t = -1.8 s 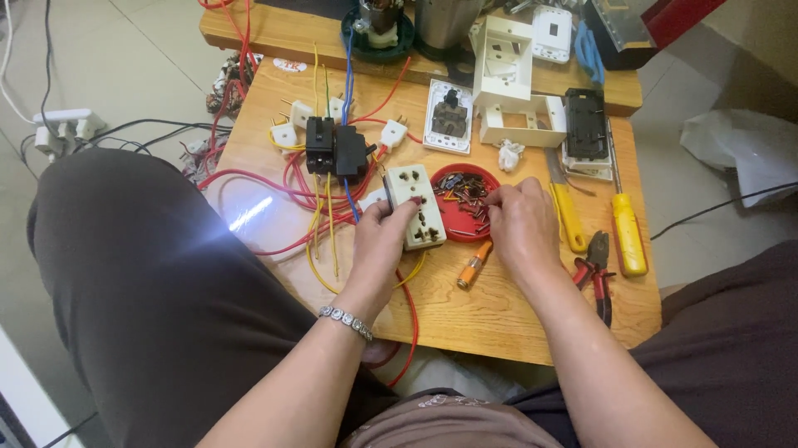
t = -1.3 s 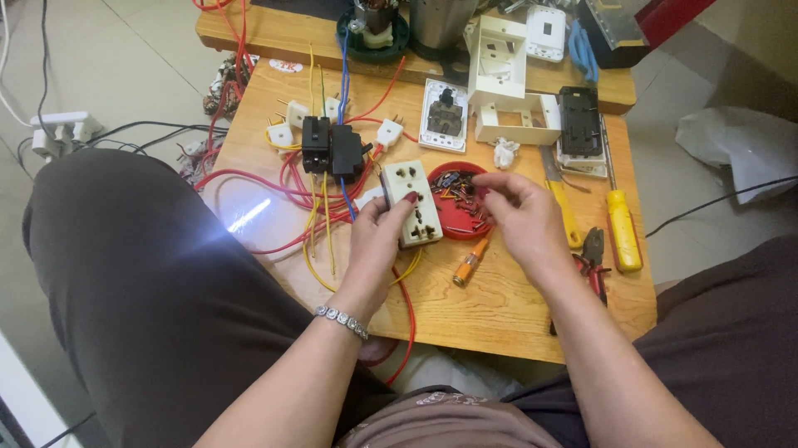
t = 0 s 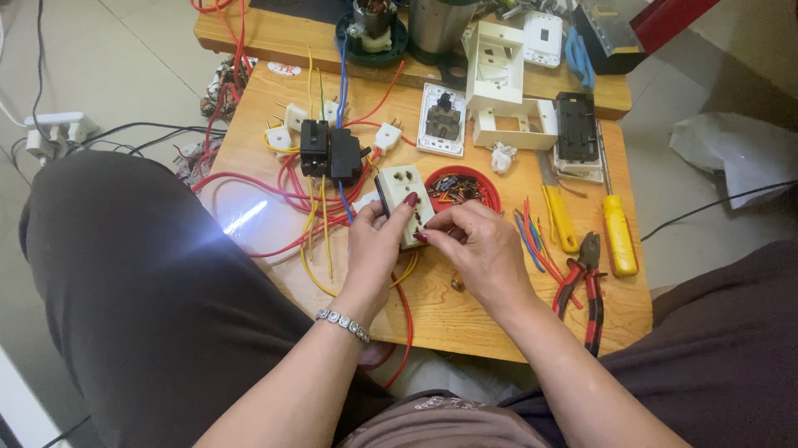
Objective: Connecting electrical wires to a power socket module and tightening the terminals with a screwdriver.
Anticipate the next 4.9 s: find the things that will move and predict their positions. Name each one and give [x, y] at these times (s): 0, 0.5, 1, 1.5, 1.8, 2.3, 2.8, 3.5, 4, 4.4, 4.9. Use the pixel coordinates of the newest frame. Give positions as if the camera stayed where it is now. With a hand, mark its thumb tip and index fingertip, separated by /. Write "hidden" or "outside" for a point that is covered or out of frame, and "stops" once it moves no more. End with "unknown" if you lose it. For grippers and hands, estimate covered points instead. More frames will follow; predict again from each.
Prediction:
left hand: [420, 198]/[397, 202] [420, 200]/[399, 203] [421, 199]/[402, 203] [421, 197]/[401, 202] [421, 199]/[402, 204] [420, 199]/[401, 203] [424, 205]/[394, 195] [417, 206]/[379, 197] [414, 208]/[375, 192] [414, 208]/[379, 184] [413, 205]/[375, 184]
right hand: [426, 238]/[428, 229] [434, 238]/[427, 227] [429, 239]/[431, 223] [426, 241]/[428, 223] [427, 236]/[430, 229] [424, 236]/[436, 233] [431, 227]/[443, 236] [440, 226]/[449, 235] stops

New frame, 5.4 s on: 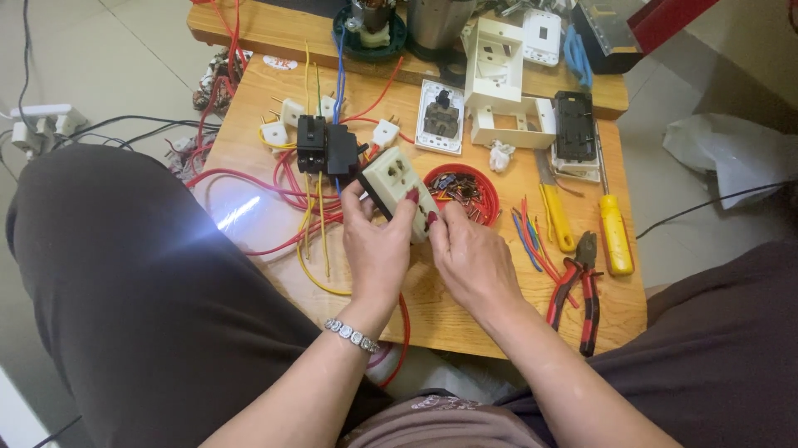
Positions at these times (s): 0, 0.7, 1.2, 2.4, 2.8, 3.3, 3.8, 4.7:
white and black power socket module: [398, 192] [397, 192] [397, 197] [408, 205] [408, 205] [421, 212] [427, 219] [431, 224]
small metal screw: hidden hidden hidden hidden [476, 243] [461, 184] [440, 194] hidden
left hand: [406, 204]/[370, 180] [407, 201]/[370, 180] [409, 196]/[372, 181] [419, 201]/[379, 179] [419, 203]/[383, 178] [429, 207]/[396, 184] [435, 220]/[405, 186] [435, 227]/[420, 205]
right hand: [436, 222]/[441, 236] [436, 224]/[440, 235] [512, 204]/[506, 201] [494, 248]/[483, 237] [489, 251]/[486, 241] [473, 187]/[463, 174] [452, 198]/[448, 190] [451, 195]/[464, 225]

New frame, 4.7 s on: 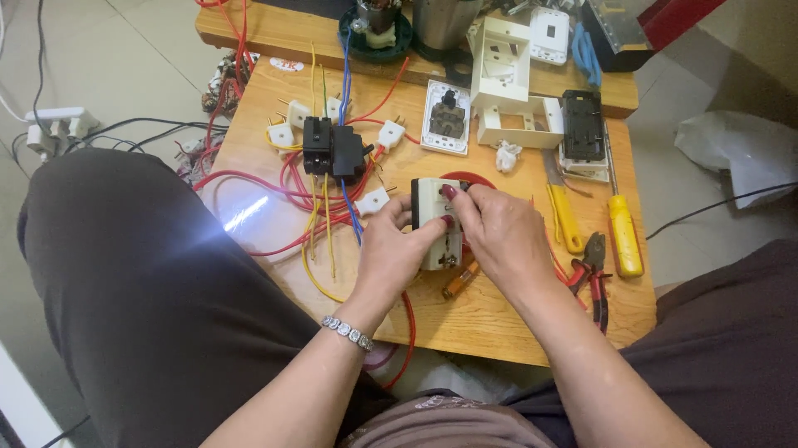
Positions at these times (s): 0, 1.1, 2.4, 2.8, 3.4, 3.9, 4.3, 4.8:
white and black power socket module: [436, 223] [433, 225] [399, 211] [400, 211] [405, 214] [403, 212] [407, 203] [410, 203]
small orange screwdriver: [464, 277] [464, 277] [484, 264] [517, 258] [551, 225] [541, 209] [529, 219] [526, 225]
left hand: [441, 226]/[426, 203] [443, 227]/[427, 207] [400, 187]/[384, 189] [410, 191]/[386, 185] [425, 214]/[383, 187] [425, 220]/[384, 184] [423, 229]/[390, 179] [424, 227]/[396, 175]
right hand: [456, 193]/[470, 224] [449, 210]/[460, 221] [460, 260]/[491, 282] [505, 257]/[503, 274] [509, 229]/[496, 232] [501, 230]/[477, 209] [500, 238]/[481, 222] [501, 248]/[485, 229]

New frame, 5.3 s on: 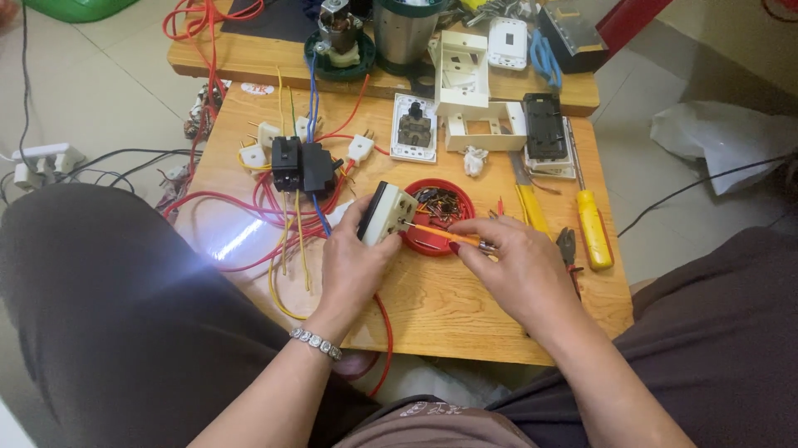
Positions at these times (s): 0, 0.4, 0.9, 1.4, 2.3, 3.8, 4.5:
small orange screwdriver: [449, 235] [445, 243] [439, 246] [436, 246] [430, 250] [436, 260] [434, 256]
left hand: [399, 238]/[373, 193] [397, 241]/[376, 192] [391, 239]/[372, 194] [391, 242]/[376, 202] [390, 244]/[376, 207] stops
right hand: [466, 252]/[453, 230] [466, 262]/[464, 259] [453, 265]/[453, 258] [454, 264]/[444, 255] [450, 260]/[434, 278] [446, 254]/[443, 263] [434, 249]/[440, 256]

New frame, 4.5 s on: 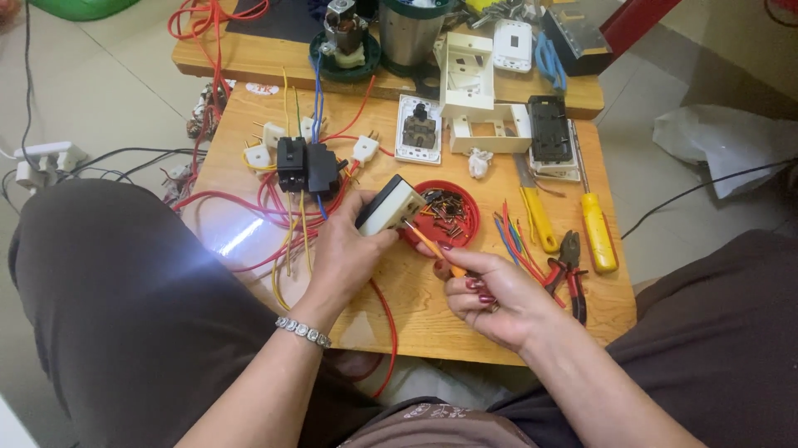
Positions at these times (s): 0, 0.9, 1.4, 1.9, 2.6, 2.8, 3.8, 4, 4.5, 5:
white and black power socket module: [389, 207] [385, 205] [383, 208] [384, 205] [383, 205] [384, 207] [381, 203] [382, 204] [382, 205] [367, 200]
small orange screwdriver: [438, 251] [430, 246] [422, 245] [419, 243] [417, 242] [423, 248] [425, 251] [415, 241] [424, 251] [424, 243]
left hand: [398, 237]/[386, 200] [394, 234]/[381, 196] [392, 237]/[384, 203] [392, 236]/[383, 200] [392, 236]/[381, 202] [391, 236]/[384, 202] [388, 235]/[383, 201] [389, 235]/[383, 203] [388, 236]/[380, 202] [372, 188]/[349, 185]
right hand: [438, 244]/[443, 251] [441, 268]/[425, 239] [438, 264]/[421, 245] [432, 253]/[416, 246] [433, 265]/[416, 239] [435, 258]/[421, 247] [426, 235]/[429, 247] [420, 245]/[407, 246] [434, 236]/[426, 241] [399, 237]/[402, 246]

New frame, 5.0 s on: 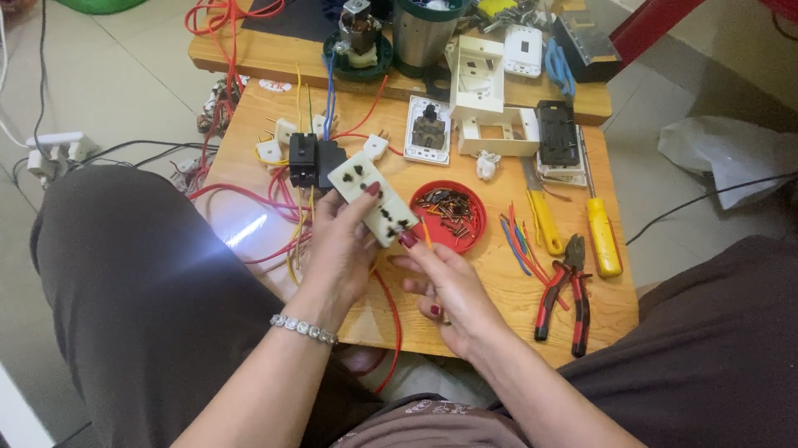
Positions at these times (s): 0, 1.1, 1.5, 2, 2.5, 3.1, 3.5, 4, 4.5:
white and black power socket module: [373, 199] [412, 237] [386, 232] [377, 223] [386, 219] [392, 211] [392, 211] [396, 205] [397, 206]
small orange screwdriver: [429, 243] [460, 194] [454, 208] [433, 233] [436, 230] [452, 236] [451, 232] [441, 231] [443, 232]
left hand: [379, 187]/[355, 184] [428, 250]/[418, 209] [408, 239]/[391, 209] [402, 225]/[381, 197] [405, 226]/[392, 196] [412, 217]/[395, 185] [414, 219]/[398, 188] stops
right hand: [405, 236]/[406, 246] [436, 212]/[437, 192] [449, 234]/[442, 211] [439, 254]/[428, 225] [444, 249]/[434, 229] [459, 253]/[443, 224] [460, 250]/[442, 220] [462, 253]/[445, 236] [457, 255]/[444, 240]

